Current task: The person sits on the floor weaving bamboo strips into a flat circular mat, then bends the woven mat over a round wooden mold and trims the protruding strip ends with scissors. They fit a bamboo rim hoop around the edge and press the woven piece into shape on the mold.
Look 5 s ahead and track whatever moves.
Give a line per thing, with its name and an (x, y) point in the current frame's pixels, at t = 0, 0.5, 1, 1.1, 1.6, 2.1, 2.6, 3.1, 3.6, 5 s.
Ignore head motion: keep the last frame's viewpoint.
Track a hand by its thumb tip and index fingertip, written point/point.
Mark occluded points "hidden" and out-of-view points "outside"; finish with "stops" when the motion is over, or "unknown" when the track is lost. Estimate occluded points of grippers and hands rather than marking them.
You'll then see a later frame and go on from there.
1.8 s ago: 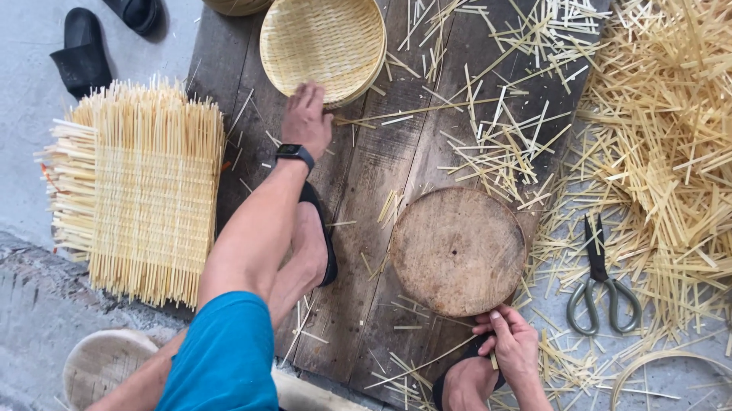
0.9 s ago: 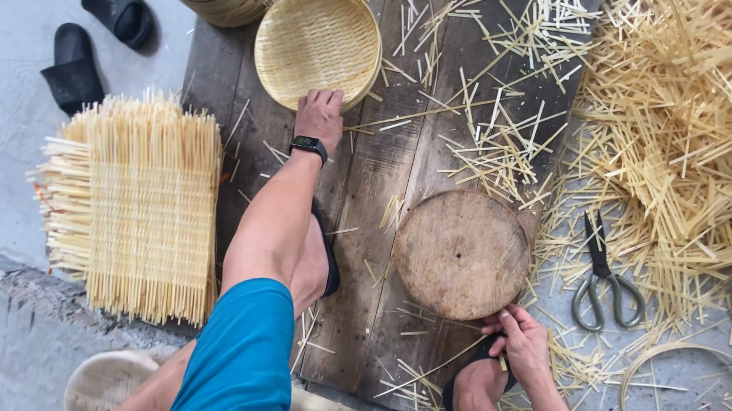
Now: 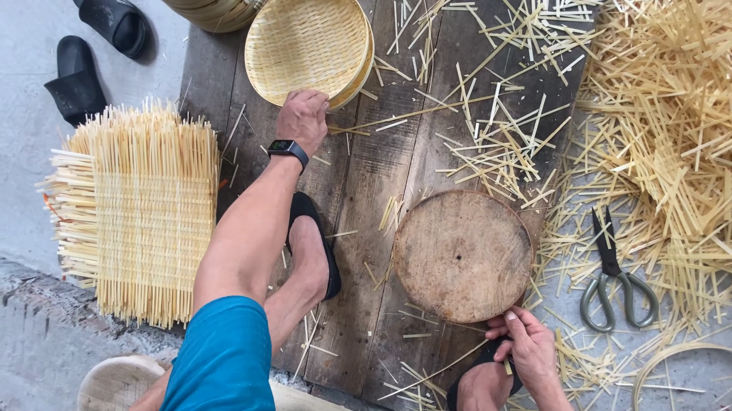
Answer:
round woven bamboo tray: (307, 48) (308, 46) (328, 53) stops
woven bamboo mat: (149, 219) (149, 219) (149, 219) (147, 211) (65, 176) (162, 199) (131, 151) (455, 225) (475, 223) (480, 207)
left hand: (322, 105)/(326, 98) (326, 109)/(330, 104) (258, 167)/(203, 130) (231, 212)/(166, 183) (93, 196)/(99, 203) (257, 231)/(191, 197) (107, 189)/(112, 175) (416, 285)/(452, 275) (430, 244)/(406, 202) (439, 282)/(473, 236)
right hand: (510, 315)/(497, 310) (512, 312)/(501, 305) (523, 297)/(503, 299) (516, 291)/(500, 294) (525, 272)/(516, 271) (515, 279)/(507, 278) (517, 276)/(510, 275) (593, 283)/(556, 266) (613, 292)/(622, 284) (631, 324)/(653, 325)

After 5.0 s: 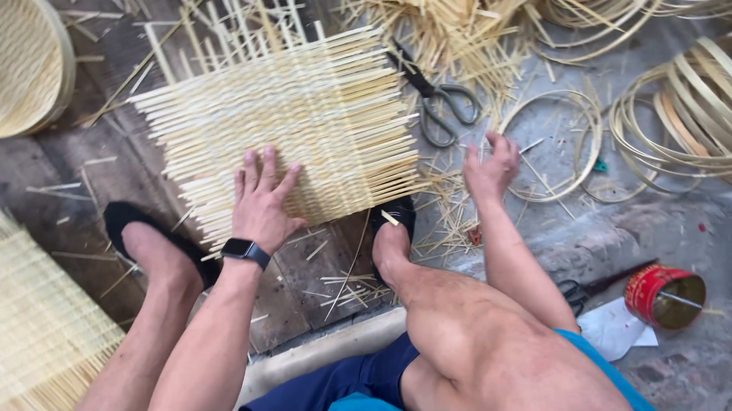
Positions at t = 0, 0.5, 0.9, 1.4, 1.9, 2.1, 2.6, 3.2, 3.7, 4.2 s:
woven bamboo mat: (280, 135) (279, 124) (286, 155) stops
bamboo rim hoop: (549, 146) (551, 144) (599, 80) (376, 115) (420, 303) (416, 294) (257, 108) (298, 177) (279, 154) (292, 150)
left hand: (305, 224)/(301, 164) (301, 222)/(296, 159) (342, 174)/(305, 121) (262, 190)/(264, 166) (221, 196)/(291, 248) (227, 209)/(277, 269) (114, 194)/(164, 181) (151, 178)/(171, 207) (152, 177)/(177, 194) (216, 174)/(206, 169)
right hand: (470, 144)/(486, 134) (516, 185)/(518, 187) (667, 138)/(645, 138) (483, 139)/(467, 138) (283, 281)/(284, 252) (290, 271)/(301, 259) (419, 78)/(384, 100) (372, 107)/(359, 127) (352, 127)/(336, 107) (353, 132)/(350, 108)

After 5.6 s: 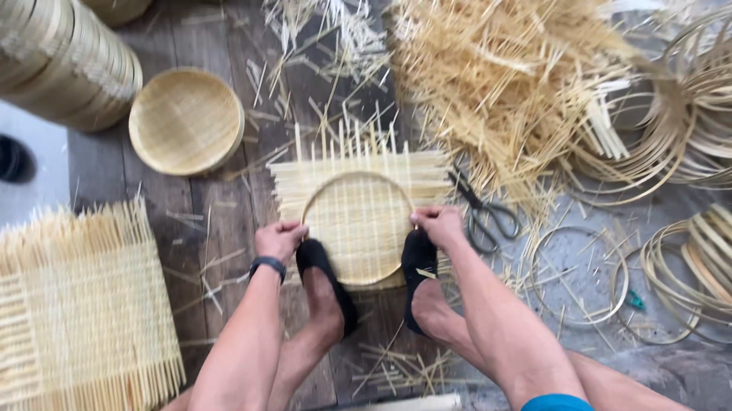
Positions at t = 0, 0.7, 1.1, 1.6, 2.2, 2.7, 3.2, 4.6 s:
round wooden mold: hidden hidden hidden hidden hidden hidden (347, 224) (350, 238)
woven bamboo mat: (359, 217) (377, 217) (373, 221) (367, 229) (356, 238) (346, 233) (358, 208) (343, 230)
bamboo rim hoop: (358, 228) (370, 237) (368, 240) (366, 244) (356, 246) (346, 238) (351, 222) (350, 238)
large metal scissors: (476, 205) (476, 205) (476, 205) (476, 205) (476, 205) (476, 205) (476, 205) (434, 267)
left hand: (305, 226)/(300, 224) (361, 180)/(359, 178) (359, 181)/(360, 175) (358, 177)/(346, 190) (351, 179)/(341, 191) (306, 188)/(305, 208) (352, 234)/(325, 225) (324, 202)/(299, 194)
right hand: (415, 216)/(418, 214) (344, 294)/(343, 248) (349, 285)/(342, 253) (371, 186)/(371, 187) (390, 189)/(393, 209) (383, 185)/(384, 207) (522, 205)/(530, 210) (427, 282)/(451, 270)

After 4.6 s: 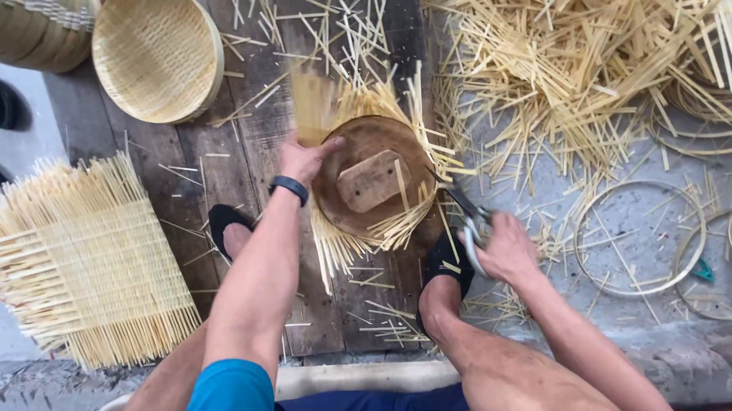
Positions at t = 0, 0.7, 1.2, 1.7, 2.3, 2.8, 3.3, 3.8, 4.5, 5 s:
round wooden mold: (373, 178) (381, 175) (386, 177) (394, 176) (387, 181) (388, 179) (388, 175) (390, 178) stops
woven bamboo mat: (364, 169) (373, 165) (381, 171) (387, 168) (383, 172) (386, 172) (386, 169) (388, 175) stops
bamboo rim hoop: (373, 178) (381, 176) (386, 177) (394, 176) (387, 181) (388, 179) (388, 175) (390, 178) stops
large metal scissors: (471, 212) (458, 158) (476, 167) (478, 157) (480, 166) (486, 156) (483, 147) (456, 146) (462, 155) (462, 167)
left hand: (339, 136)/(313, 124) (367, 159)/(297, 152) (422, 181)/(379, 148) (427, 204)/(406, 161) (429, 190)/(397, 148) (415, 213)/(408, 172) (431, 183)/(351, 154) (418, 200)/(371, 145) (406, 208)/(396, 150) (411, 197)/(365, 152)
right hand: (458, 232)/(492, 216) (476, 175)/(493, 170) (491, 167)/(505, 159) (486, 169)/(504, 163) (490, 175)/(507, 179) (493, 168)/(512, 171) (502, 157)/(508, 152) (476, 160)/(498, 145) (483, 174)/(498, 160) (483, 186)/(500, 187)

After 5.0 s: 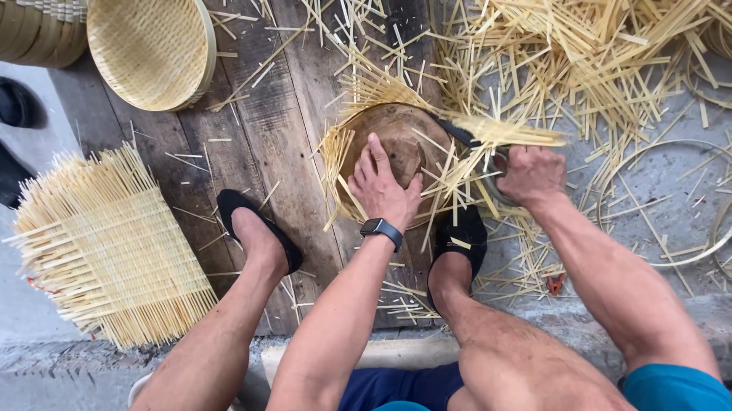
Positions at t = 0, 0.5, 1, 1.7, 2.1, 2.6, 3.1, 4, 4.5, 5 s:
large metal scissors: (478, 143) (483, 131) (481, 124) (455, 118) (455, 117) (466, 125) (476, 134) (470, 140) (461, 136) (526, 111)
left hand: (420, 178)/(369, 133) (408, 196)/(387, 131) (391, 204)/(403, 139) (418, 189)/(380, 138) (409, 208)/(400, 150) (413, 185)/(362, 124) (402, 203)/(394, 130) (398, 210)/(405, 143) (386, 214)/(411, 151) (374, 107)/(367, 92)
right hand: (501, 164)/(520, 164) (509, 143)/(532, 144) (500, 147)/(519, 137) (475, 132)/(498, 119) (484, 134)/(498, 120) (489, 138)/(504, 125) (501, 133)/(513, 135) (498, 144)/(510, 143) (478, 147)/(503, 141) (511, 156)/(560, 122)

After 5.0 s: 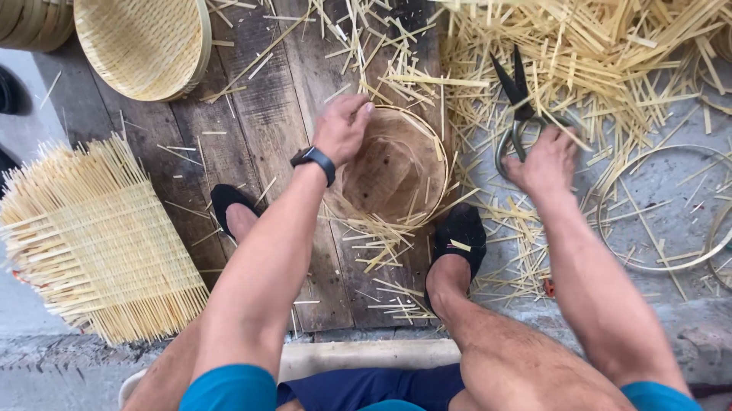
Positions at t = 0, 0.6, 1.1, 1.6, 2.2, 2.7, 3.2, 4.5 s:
round wooden mold: (384, 167) (386, 171) (391, 174) (389, 166) (378, 159) (385, 142) (433, 188) (514, 229)
woven bamboo mat: (384, 167) (386, 171) (391, 174) (389, 166) (378, 159) (362, 123) (435, 165) (191, 59)
bamboo rim hoop: (384, 167) (386, 171) (391, 174) (389, 166) (378, 159) (376, 136) (433, 172) (191, 59)
left hand: (369, 106)/(363, 91) (407, 108)/(397, 103) (335, 156)/(327, 156) (342, 188)/(349, 193) (350, 212)/(360, 207) (344, 193)/(325, 149) (398, 215)/(391, 171) (204, 136)/(220, 115)
right hand: (508, 158)/(558, 124) (438, 164)/(447, 162) (450, 180)/(460, 182) (446, 190)/(448, 194) (429, 199)/(435, 203) (549, 180)/(506, 164) (441, 185)/(413, 172) (515, 174)/(470, 136)

